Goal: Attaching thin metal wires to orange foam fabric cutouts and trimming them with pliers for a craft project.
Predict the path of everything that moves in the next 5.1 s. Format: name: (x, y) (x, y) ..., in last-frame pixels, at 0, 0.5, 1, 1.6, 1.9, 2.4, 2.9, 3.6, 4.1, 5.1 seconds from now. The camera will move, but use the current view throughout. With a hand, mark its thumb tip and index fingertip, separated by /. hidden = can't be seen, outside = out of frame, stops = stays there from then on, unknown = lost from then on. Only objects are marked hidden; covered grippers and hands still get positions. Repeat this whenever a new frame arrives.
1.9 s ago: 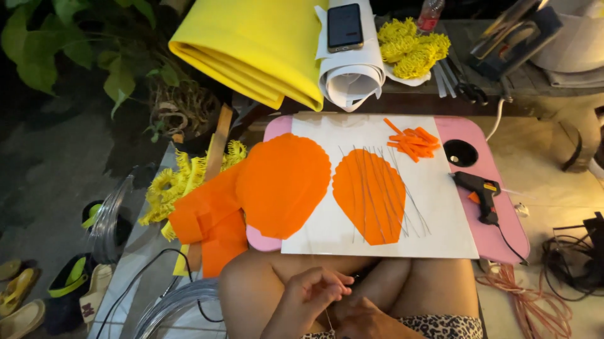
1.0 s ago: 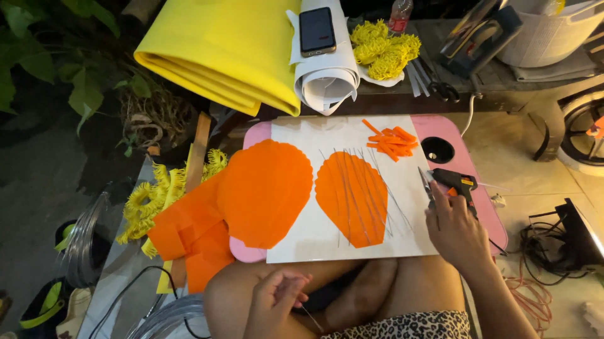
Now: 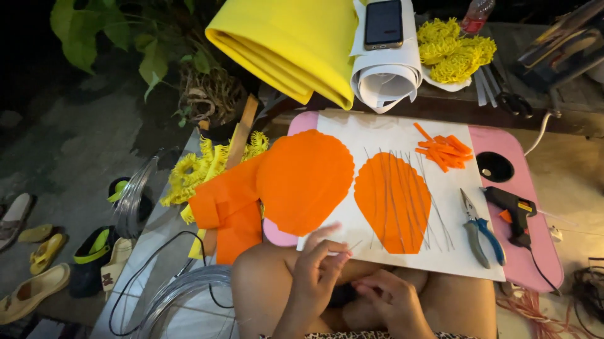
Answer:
short thin metal wire: (347, 252) (337, 262) (339, 258) (324, 258) (323, 258) (329, 265) (392, 198) (377, 197) stops
left hand: (347, 259)/(348, 254) (333, 250)/(339, 244) (337, 255)/(341, 248) (309, 232)/(312, 224) (308, 233)/(312, 223) (306, 231)/(308, 219) (298, 259)/(296, 257) (306, 271)/(305, 263) (307, 277)/(312, 269) (237, 319)/(227, 289)
right hand: (362, 294)/(360, 289) (354, 297)/(351, 292) (355, 296)/(354, 294) (355, 305)/(355, 302) (355, 305)/(354, 302) (363, 316)/(361, 312) (402, 231)/(402, 213) (379, 236)/(381, 218) (366, 246)/(360, 235) (341, 245)/(341, 245)

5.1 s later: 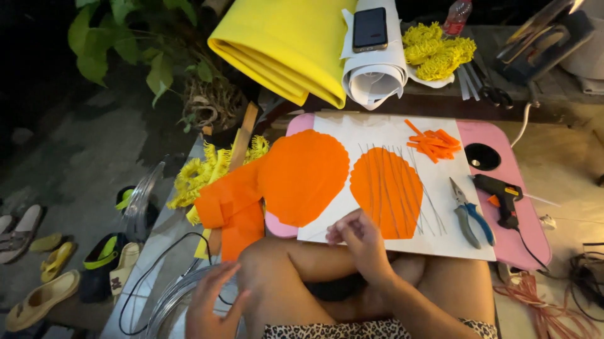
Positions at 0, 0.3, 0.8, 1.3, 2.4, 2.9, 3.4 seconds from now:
long thin metal wire: (302, 245) (300, 232) (317, 204) (302, 206) (248, 218) (255, 221) (254, 209)
left hand: (247, 298)/(238, 269) (246, 279)/(251, 272) (277, 229)/(283, 232) (271, 228)/(274, 223) (251, 207)/(249, 209) (265, 204)/(263, 207) (256, 189)/(250, 191)
right hand: (341, 226)/(342, 226) (368, 191)/(368, 191) (390, 155)/(387, 158) (339, 159)/(328, 152) (255, 220)/(252, 219) (256, 229)/(254, 224) (250, 221)/(260, 209)

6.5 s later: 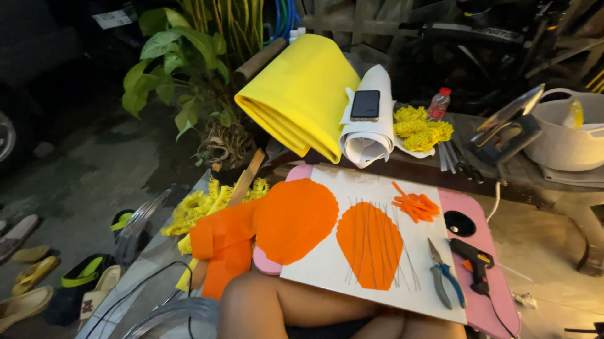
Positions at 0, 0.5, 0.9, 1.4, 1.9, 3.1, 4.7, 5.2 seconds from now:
long thin metal wire: hidden (456, 268) (404, 323) (407, 290) (401, 282) (341, 304) hidden hidden

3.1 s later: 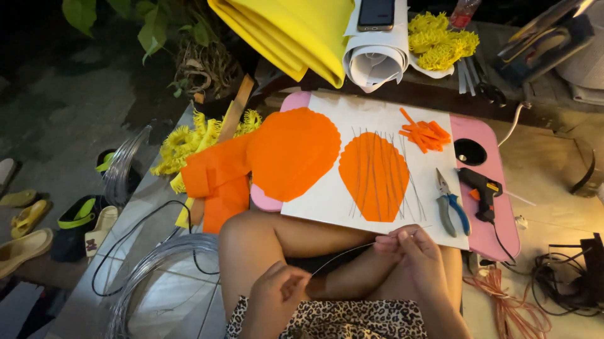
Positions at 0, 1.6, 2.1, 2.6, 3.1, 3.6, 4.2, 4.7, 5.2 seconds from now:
long thin metal wire: (342, 253) hidden hidden (372, 242) (379, 233) (392, 244) (374, 242) (347, 230) (348, 225)
right hand: (405, 235)/(395, 235) (393, 231)/(387, 240) (396, 216)/(389, 225) (406, 202)/(399, 209) (409, 200)/(403, 199) (418, 212)/(414, 216) (434, 202)/(423, 201) (420, 179)/(423, 175) (420, 177)/(423, 174)

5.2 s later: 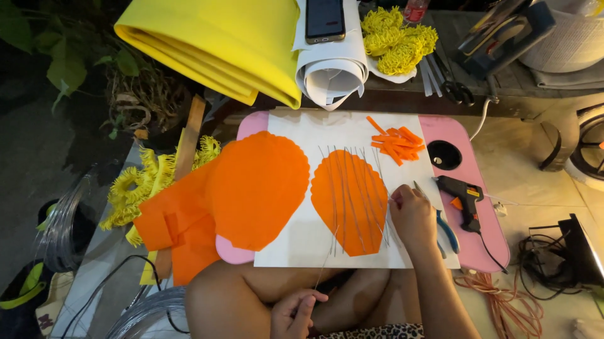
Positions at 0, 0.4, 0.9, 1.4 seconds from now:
right hand: (394, 204)/(397, 200) (383, 203)/(388, 204) (383, 204)/(388, 205) (372, 206)/(384, 207)

